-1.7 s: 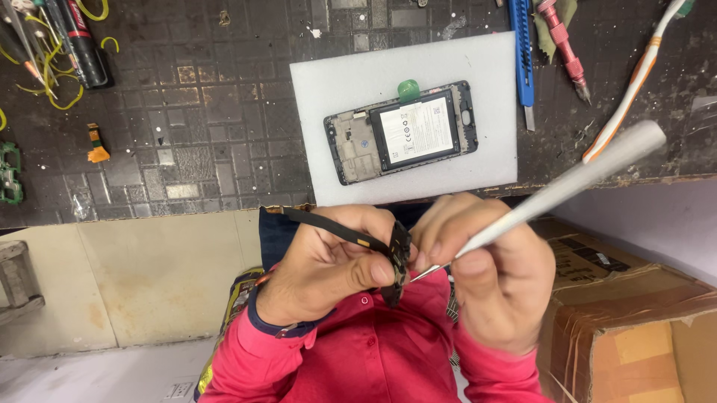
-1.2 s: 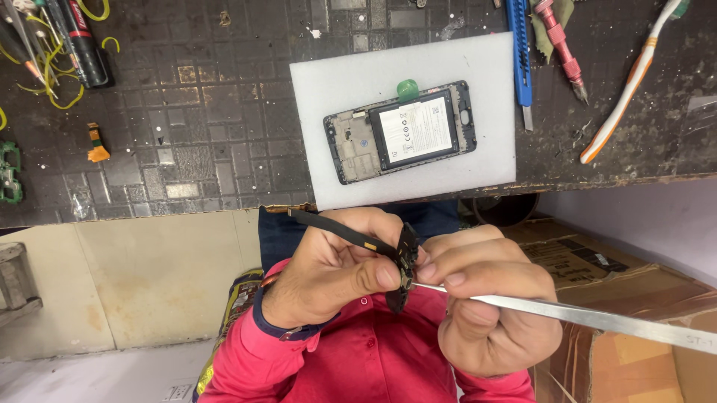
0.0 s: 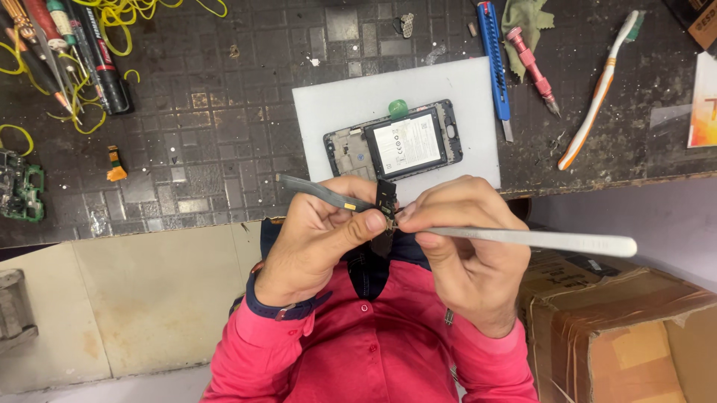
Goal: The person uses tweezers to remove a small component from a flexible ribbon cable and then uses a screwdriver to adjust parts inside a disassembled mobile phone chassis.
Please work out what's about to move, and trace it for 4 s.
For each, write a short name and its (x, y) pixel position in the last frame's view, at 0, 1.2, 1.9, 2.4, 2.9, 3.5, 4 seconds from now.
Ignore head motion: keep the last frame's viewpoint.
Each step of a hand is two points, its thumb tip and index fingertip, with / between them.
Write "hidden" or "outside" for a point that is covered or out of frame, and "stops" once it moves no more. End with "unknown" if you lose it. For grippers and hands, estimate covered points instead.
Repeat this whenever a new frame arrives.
black phone board with ribbon cable: (375, 213) (394, 232) (382, 228) (389, 230) (386, 228) (398, 239) (408, 249)
silver metal tweezers: (515, 236) (558, 273) (527, 257) (543, 260) (542, 281) (499, 189) (568, 265)
left hand: (377, 218)/(385, 206) (395, 240)/(401, 234) (384, 238)/(392, 228) (391, 241)/(399, 233) (390, 240)/(398, 229) (400, 249)/(409, 244) (406, 263)/(417, 258)
right hand: (414, 227)/(412, 218) (446, 247)/(439, 234) (407, 247)/(409, 238) (440, 253)/(437, 234) (424, 244)/(433, 241) (438, 252)/(427, 252) (463, 266)/(458, 255)

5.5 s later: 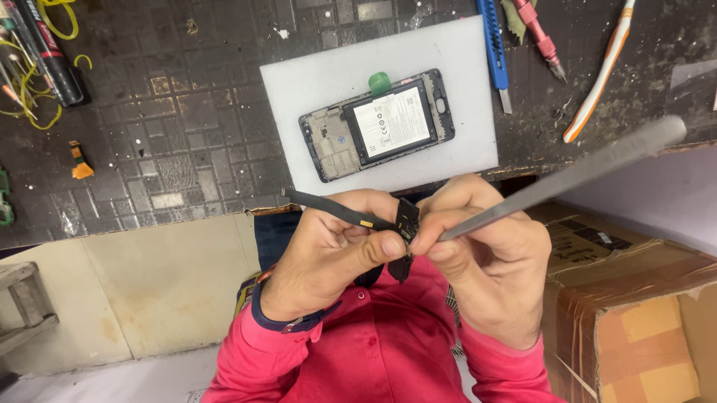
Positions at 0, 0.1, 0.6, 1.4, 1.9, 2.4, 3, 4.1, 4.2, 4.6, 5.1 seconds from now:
black phone board with ribbon cable: (395, 228) (397, 233) (390, 233) (383, 225) (380, 234) (385, 240) (386, 229) (385, 214) (382, 213) (186, 120) (203, 116)
silver metal tweezers: (540, 188) (534, 175) (581, 255) (542, 280) (562, 287) (551, 322) (480, 334) (483, 164) (484, 165) (530, 123) (530, 114)
left hand: (394, 242)/(409, 231) (395, 245)/(410, 233) (388, 245)/(402, 233) (378, 237)/(397, 223) (377, 250)/(399, 242) (384, 258)/(402, 244) (390, 247)/(403, 234) (389, 226)/(400, 208) (383, 227)/(395, 207) (209, 124)/(189, 110) (202, 122)/(191, 106)
right hand: (424, 244)/(419, 245) (429, 247)/(421, 251) (494, 246)/(478, 238) (463, 254)/(456, 213) (466, 293)/(478, 258) (463, 307)/(495, 273) (413, 300)/(441, 275) (415, 234)/(421, 228) (415, 234)/(419, 223) (468, 135)/(471, 147) (479, 116)/(480, 129)

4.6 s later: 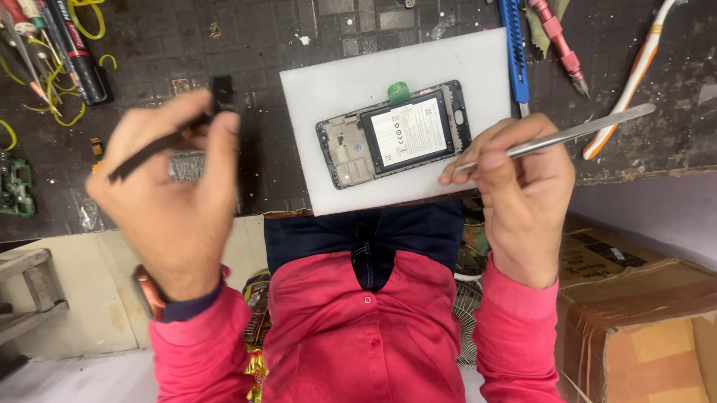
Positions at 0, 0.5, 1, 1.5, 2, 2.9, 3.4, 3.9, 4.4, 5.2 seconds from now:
black phone board with ribbon cable: (206, 119) (221, 114) (221, 151) (345, 196) (366, 171) (367, 158) (374, 157) (376, 161) (369, 155) (373, 153)
silver metal tweezers: (555, 139) (554, 128) (566, 131) (552, 187) (504, 229) (464, 263) (496, 199) (498, 116) (506, 139) (485, 236)
left hand: (228, 123)/(209, 108) (220, 120)/(210, 104) (246, 156)/(220, 142) (339, 214)/(362, 200) (364, 186)/(377, 169) (369, 171)/(382, 157) (373, 168)/(380, 150) (376, 171)/(387, 153) (366, 164)/(381, 156) (372, 162)/(382, 153)
right hand: (489, 147)/(490, 159) (501, 127)/(500, 140) (513, 131)/(503, 136) (514, 160)/(495, 150) (448, 220)/(469, 208) (410, 214)/(435, 205) (420, 183)/(433, 174) (424, 154)/(425, 145) (428, 161)/(433, 151) (410, 188)/(423, 179)

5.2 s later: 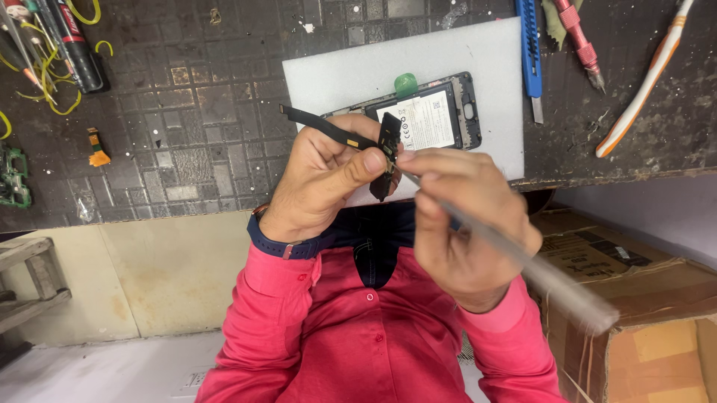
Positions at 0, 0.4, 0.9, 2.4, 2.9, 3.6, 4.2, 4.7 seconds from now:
black phone board with ribbon cable: (380, 147) (374, 143) (380, 157) (375, 146) (376, 146) (366, 144) (371, 146) (372, 148)
silver metal tweezers: (499, 241) (500, 228) (484, 95) (526, 213) (462, 268) (401, 246) (495, 246) (494, 247)
left hand: (378, 157)/(389, 147) (374, 149)/(387, 137) (382, 169)/(395, 153) (373, 156)/(386, 151) (374, 157)/(387, 149) (361, 154)/(375, 151) (369, 158)/(378, 155) (373, 160)/(379, 154)
right hand: (419, 187)/(433, 177) (411, 178)/(420, 173) (417, 160)/(411, 146) (419, 174)/(430, 162) (385, 169)/(399, 171) (386, 179)/(390, 199) (401, 184)/(421, 178) (395, 174)/(412, 168)

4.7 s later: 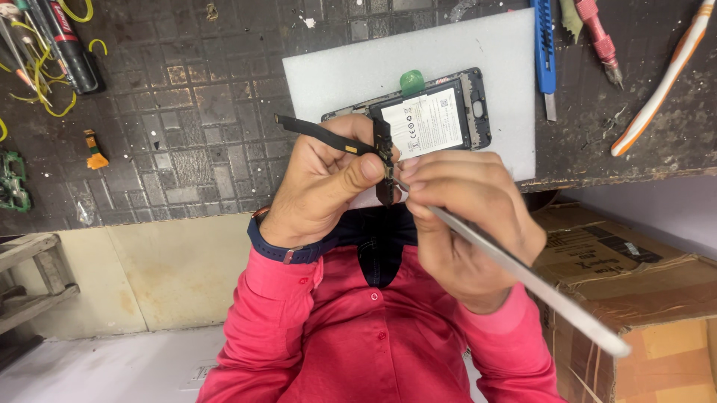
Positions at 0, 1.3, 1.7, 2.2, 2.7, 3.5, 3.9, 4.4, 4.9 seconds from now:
black phone board with ribbon cable: (375, 151) (379, 164) (381, 173) (240, 148) (251, 130) (274, 62) (295, 20) (279, 8) (259, 12)
silver metal tweezers: (506, 263) (435, 269) (515, 259) (598, 200) (599, 195) (602, 213) (601, 213) (602, 210) (706, 171)
left hand: (377, 164)/(383, 157) (381, 183)/(387, 172) (384, 190)/(389, 181) (266, 158)/(244, 143) (254, 143)/(242, 128) (294, 63)/(262, 22) (310, 19)/outside (283, 3)/outside (260, 2)/outside
right hand: (401, 182)/(419, 177) (393, 190)/(402, 194) (485, 176)/(508, 181) (587, 142)/(608, 134) (592, 134)/(604, 136) (604, 147)/(615, 147) (602, 146)/(614, 143) (607, 146)/(619, 143) (657, 158)/(617, 154)

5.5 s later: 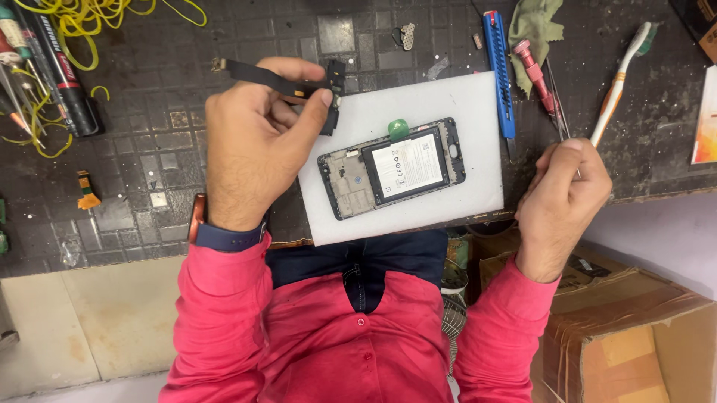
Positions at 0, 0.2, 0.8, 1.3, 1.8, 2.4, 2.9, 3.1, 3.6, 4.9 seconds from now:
black phone board with ribbon cable: (317, 93) (325, 102) (319, 99) (323, 102) (327, 109) (334, 125) (338, 128) (339, 128) (337, 127) (345, 129)
silver metal tweezers: (560, 118) (556, 110) (548, 87) stops
small perforated metal piece: (407, 36) (407, 36) (407, 36) (418, 48) (414, 47) (439, 38) (451, 31) (449, 29) (464, 56) (414, 126)
left hand: (324, 94)/(316, 75) (330, 102)/(322, 83) (321, 94)/(302, 61) (312, 90)/(295, 62) (314, 98)/(299, 58) (323, 107)/(308, 62) (330, 114)/(316, 70) (333, 115)/(318, 75) (330, 113)/(316, 70) (336, 118)/(324, 75)
right hand: (575, 144)/(542, 170) (564, 137)/(563, 143) (519, 121)/(550, 89) (421, 56)/(421, 39) (424, 55)/(430, 46) (449, 29)/(451, 29) (448, 38)/(455, 16) (447, 40)/(451, 27) (434, 51)/(458, 44) (395, 118)/(409, 101)

